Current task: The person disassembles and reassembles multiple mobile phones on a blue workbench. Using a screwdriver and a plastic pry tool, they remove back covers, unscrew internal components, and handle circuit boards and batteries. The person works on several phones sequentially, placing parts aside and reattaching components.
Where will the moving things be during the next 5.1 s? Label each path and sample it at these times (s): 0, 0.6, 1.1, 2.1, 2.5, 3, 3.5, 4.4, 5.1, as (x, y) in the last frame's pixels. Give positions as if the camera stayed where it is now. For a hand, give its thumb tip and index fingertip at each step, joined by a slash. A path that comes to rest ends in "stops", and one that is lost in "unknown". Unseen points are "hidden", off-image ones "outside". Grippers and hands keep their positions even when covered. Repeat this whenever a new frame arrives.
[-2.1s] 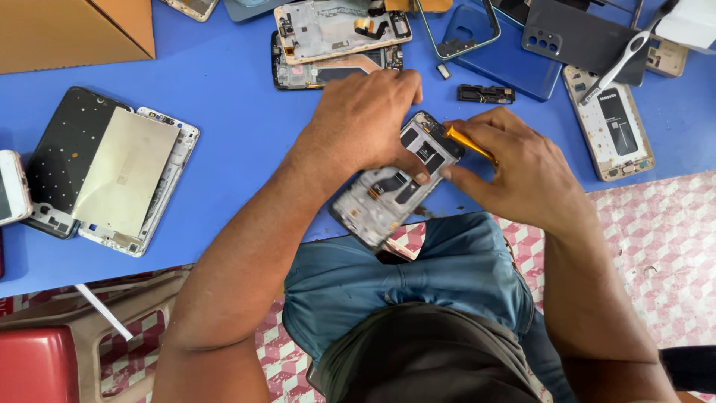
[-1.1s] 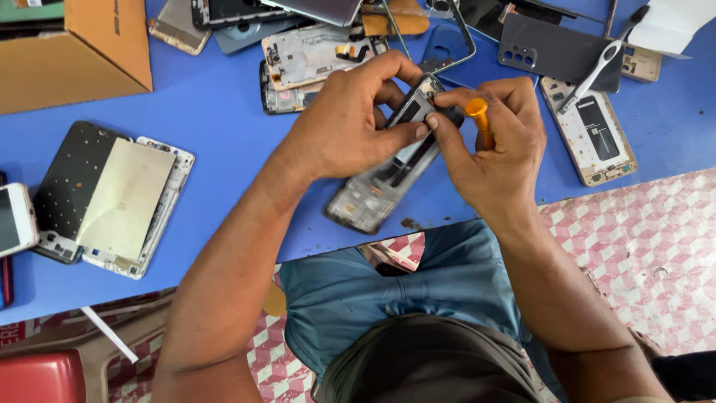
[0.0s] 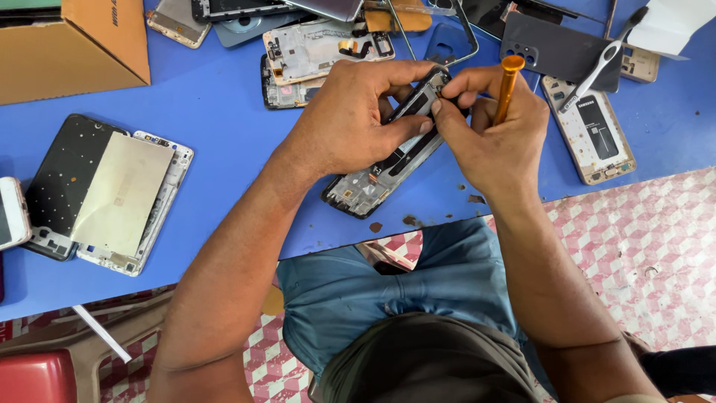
opened phone chassis with black flex cable: (392, 143) (359, 128) (368, 133) (376, 147) (374, 149) (377, 145) (384, 154) (362, 182) (359, 182)
orange precision screwdriver: (506, 94) (444, 169) (432, 101) stops
gray and white toothbrush: (602, 62) (602, 62) (602, 72) (504, 153) (467, 154) (463, 139) (464, 145) (493, 112) (480, 94)
left hand: (428, 126)/(446, 69) (379, 84)/(386, 55) (399, 70)/(399, 65) (408, 104)/(410, 87) (413, 100)/(413, 83) (415, 85)/(419, 57) (420, 102)/(433, 77) (389, 172)/(415, 142) (386, 178)/(419, 149)
right hand: (440, 106)/(454, 94) (419, 182)/(431, 144) (579, 83)/(620, 73) (514, 167)/(487, 152) (480, 157)/(455, 114) (480, 158)/(449, 112) (488, 161)/(455, 110) (434, 154)/(462, 138) (429, 165)/(454, 140)

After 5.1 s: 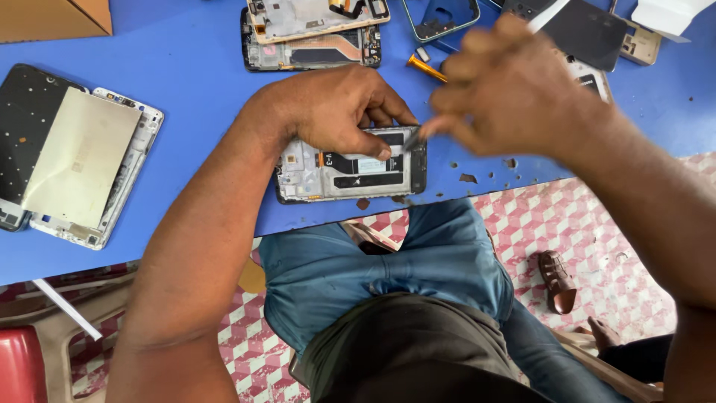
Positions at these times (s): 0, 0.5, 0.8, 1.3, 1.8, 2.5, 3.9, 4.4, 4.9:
gray and white toothbrush: (487, 69) (476, 92) (487, 76) (486, 75) (473, 102) (481, 110) (465, 90) stops
right hand: (425, 147)/(452, 121) (421, 149)/(454, 123) (418, 148)/(444, 120) (433, 145)/(464, 122) (419, 148)/(450, 128) (416, 145)/(450, 130) (434, 145)/(447, 116) (440, 143)/(453, 111) (434, 146)/(451, 113)

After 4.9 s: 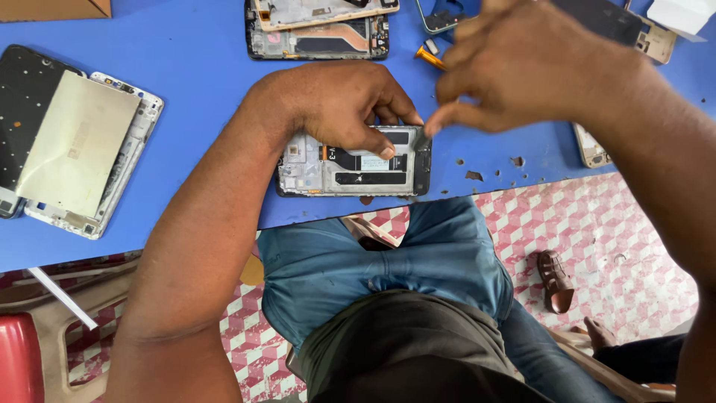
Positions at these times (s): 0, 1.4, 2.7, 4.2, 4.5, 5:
opened phone chassis with black flex cable: (355, 161) (354, 161) (389, 114) (395, 125) stops
left hand: (387, 159)/(419, 124) (382, 154)/(412, 120) (412, 49)/(436, 14) (418, 58)/(424, 56) (420, 57)/(423, 52) (411, 55)/(436, 48)
right hand: (440, 139)/(459, 105) (438, 146)/(454, 110) (436, 83)/(453, 28) (439, 92)/(456, 55) (434, 94)/(453, 56) (438, 89)/(454, 53)

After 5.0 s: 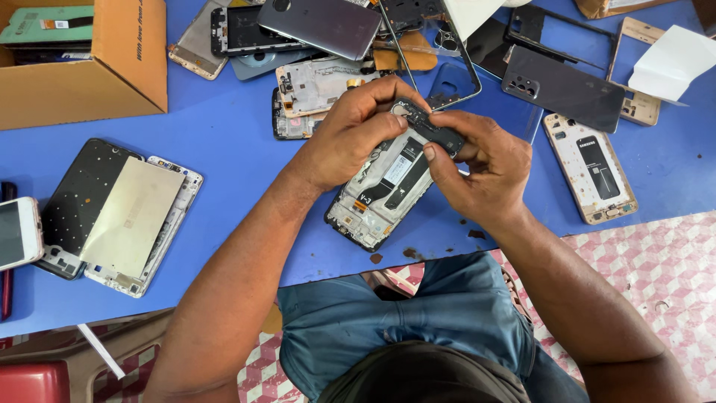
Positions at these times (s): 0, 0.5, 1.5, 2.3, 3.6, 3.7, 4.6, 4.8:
opened phone chassis with black flex cable: (394, 176) (391, 180) (393, 184) (381, 124) (401, 218) (402, 219) (407, 217) (370, 219)
orange precision screwdriver: (433, 124) (433, 124) (433, 124) (433, 124) (433, 124) (433, 124) (502, 142) (482, 177)
gray and white toothbrush: hidden hidden hidden hidden (463, 134) (465, 137) (449, 179) (449, 179)
left hand: (404, 121)/(424, 113) (406, 129)/(418, 124) (408, 132)/(419, 125) (352, 66)/(361, 40) (370, 197)/(369, 164) (369, 198)/(371, 165) (372, 173)/(373, 154) (411, 225)/(421, 192)
right hand: (431, 145)/(440, 116) (424, 153)/(436, 125) (427, 149)/(439, 125) (431, 177)/(459, 120) (455, 144)/(456, 131) (454, 141)/(457, 128) (506, 143)/(507, 127) (490, 171)/(489, 163)

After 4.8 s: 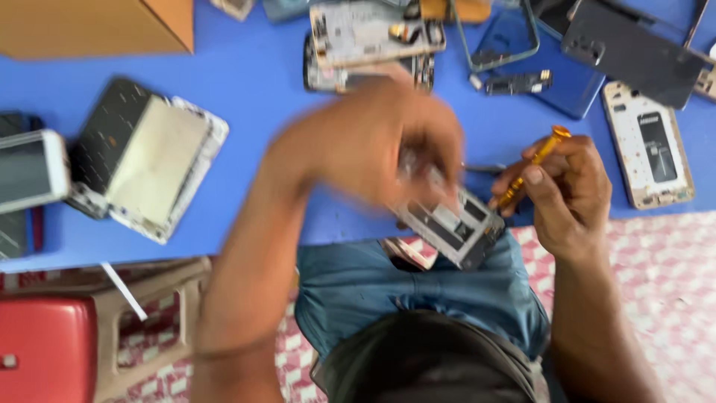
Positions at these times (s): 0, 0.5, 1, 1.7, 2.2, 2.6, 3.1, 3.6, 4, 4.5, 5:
opened phone chassis with black flex cable: (434, 204) (434, 204) (434, 204) (434, 204) (434, 204) (409, 187) (403, 170) (402, 163) (398, 147) (395, 151) (394, 152)
orange precision screwdriver: (528, 172) (478, 148) (418, 157) (417, 146) (473, 178) (434, 97) (395, 85) (393, 93) (390, 93) (368, 111) (367, 112)
left hand: (455, 223)/(469, 186) outside outside outside (361, 235)/(377, 119) (359, 192)/(381, 117) (355, 186)/(377, 106) (346, 185)/(368, 109) (355, 190)/(355, 122) (350, 192)/(358, 124) (350, 194)/(362, 121)
right hand: (539, 167)/(538, 158) (472, 160)/(522, 121) (411, 156)/(451, 140) (406, 150)/(447, 128) (455, 186)/(525, 146) (416, 131)/(465, 69) (392, 105)/(425, 54) (391, 111)/(425, 63) (387, 111)/(420, 67) (368, 128)/(390, 81) (366, 128)/(390, 83)

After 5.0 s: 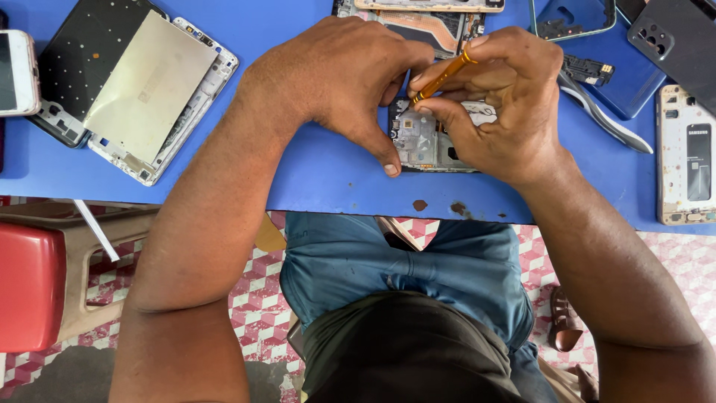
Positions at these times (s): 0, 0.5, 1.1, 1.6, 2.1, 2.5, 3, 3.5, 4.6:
orange precision screwdriver: (440, 79) (428, 83) (420, 80) (428, 74) (427, 73) (425, 69) (438, 60) (409, 65) (415, 123)
left hand: (386, 172)/(418, 88) (381, 162)/(407, 89) (379, 128)/(400, 87) (375, 127)/(388, 94) (376, 126)/(399, 89) (376, 126)/(392, 94) (377, 126)/(396, 92) (374, 124)/(385, 94) (375, 123)/(396, 84)
right hand: (424, 98)/(482, 47) (424, 113)/(462, 66) (411, 107)/(455, 54) (414, 85)/(459, 44) (410, 91)/(457, 47) (414, 93)/(450, 45) (423, 83)/(469, 27) (407, 99)/(449, 37) (407, 147)/(441, 93)

